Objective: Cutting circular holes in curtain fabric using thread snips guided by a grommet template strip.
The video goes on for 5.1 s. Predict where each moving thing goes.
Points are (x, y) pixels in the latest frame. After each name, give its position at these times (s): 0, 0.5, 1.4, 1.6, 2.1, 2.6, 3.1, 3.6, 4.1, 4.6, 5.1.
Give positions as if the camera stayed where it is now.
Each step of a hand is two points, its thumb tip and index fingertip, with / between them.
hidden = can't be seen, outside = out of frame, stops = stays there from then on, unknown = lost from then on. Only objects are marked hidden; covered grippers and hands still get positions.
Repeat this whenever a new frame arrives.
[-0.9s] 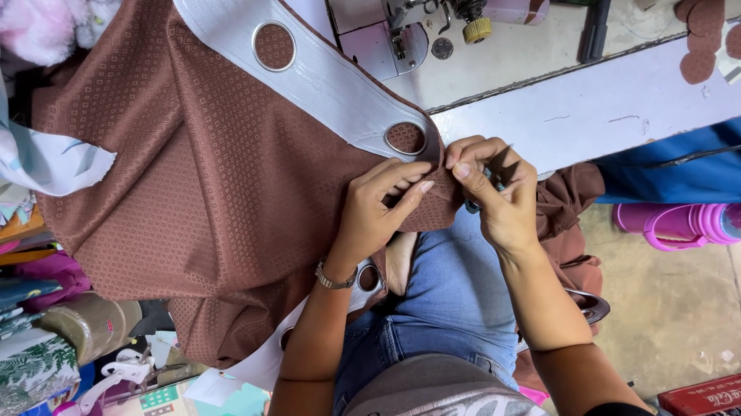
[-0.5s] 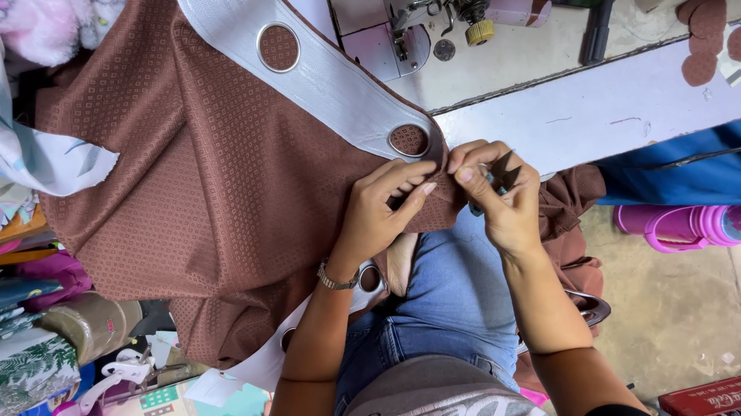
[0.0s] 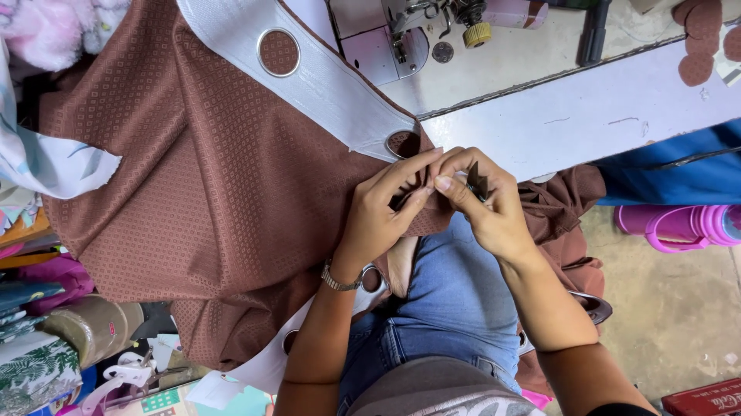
brown curtain with white grommet strip: (247, 177) (243, 187) (245, 186) (247, 185) (246, 185) (245, 186) (244, 188) (244, 188) (244, 188) (244, 188) (259, 196)
thread snips with teal handle: (475, 186) (618, 186) (465, 208) (467, 201) (493, 183) (453, 194) (460, 192) (470, 213) (462, 210) (479, 198) (475, 216)
left hand: (431, 185)/(442, 149) (428, 185)/(405, 131) (411, 192)/(424, 165) (412, 192)/(423, 167) (410, 186)/(424, 164) (408, 187)/(422, 164) (410, 188)/(422, 162) (410, 188)/(422, 167) (410, 188)/(424, 166) (409, 187)/(423, 165) (427, 206)/(451, 173)
right hand: (436, 174)/(436, 180) (574, 158)/(577, 169) (422, 185)/(429, 181) (434, 178)/(438, 179) (462, 170)/(481, 160) (435, 189)/(444, 166) (437, 184)/(439, 168) (427, 199)/(445, 180) (419, 187)/(428, 180) (454, 173)/(457, 176) (430, 198)/(454, 188)

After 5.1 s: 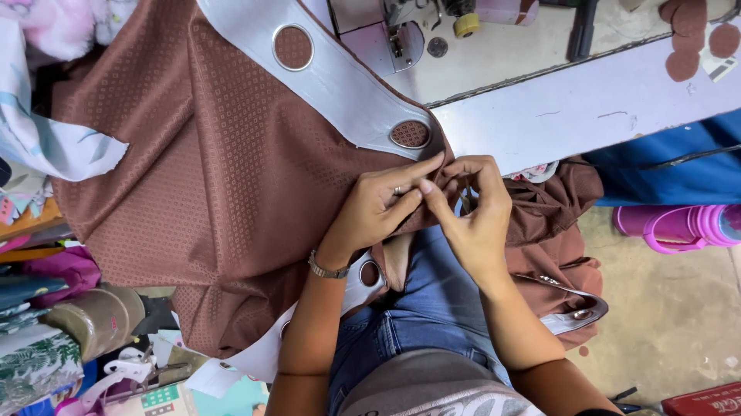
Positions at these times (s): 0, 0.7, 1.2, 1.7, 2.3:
brown curtain with white grommet strip: (256, 173) (266, 178) (265, 186) (268, 194) (264, 195)
thread snips with teal handle: (468, 199) (496, 199) (478, 201) (467, 208) (481, 224)
left hand: (421, 188)/(445, 155) (452, 208)/(458, 169) (448, 246)/(397, 196) (413, 238)/(404, 247) (421, 233)/(395, 248)
right hand: (424, 180)/(448, 171) (457, 189)/(460, 191) (462, 201)/(453, 206) (441, 193)/(438, 194) (443, 219)/(444, 216)

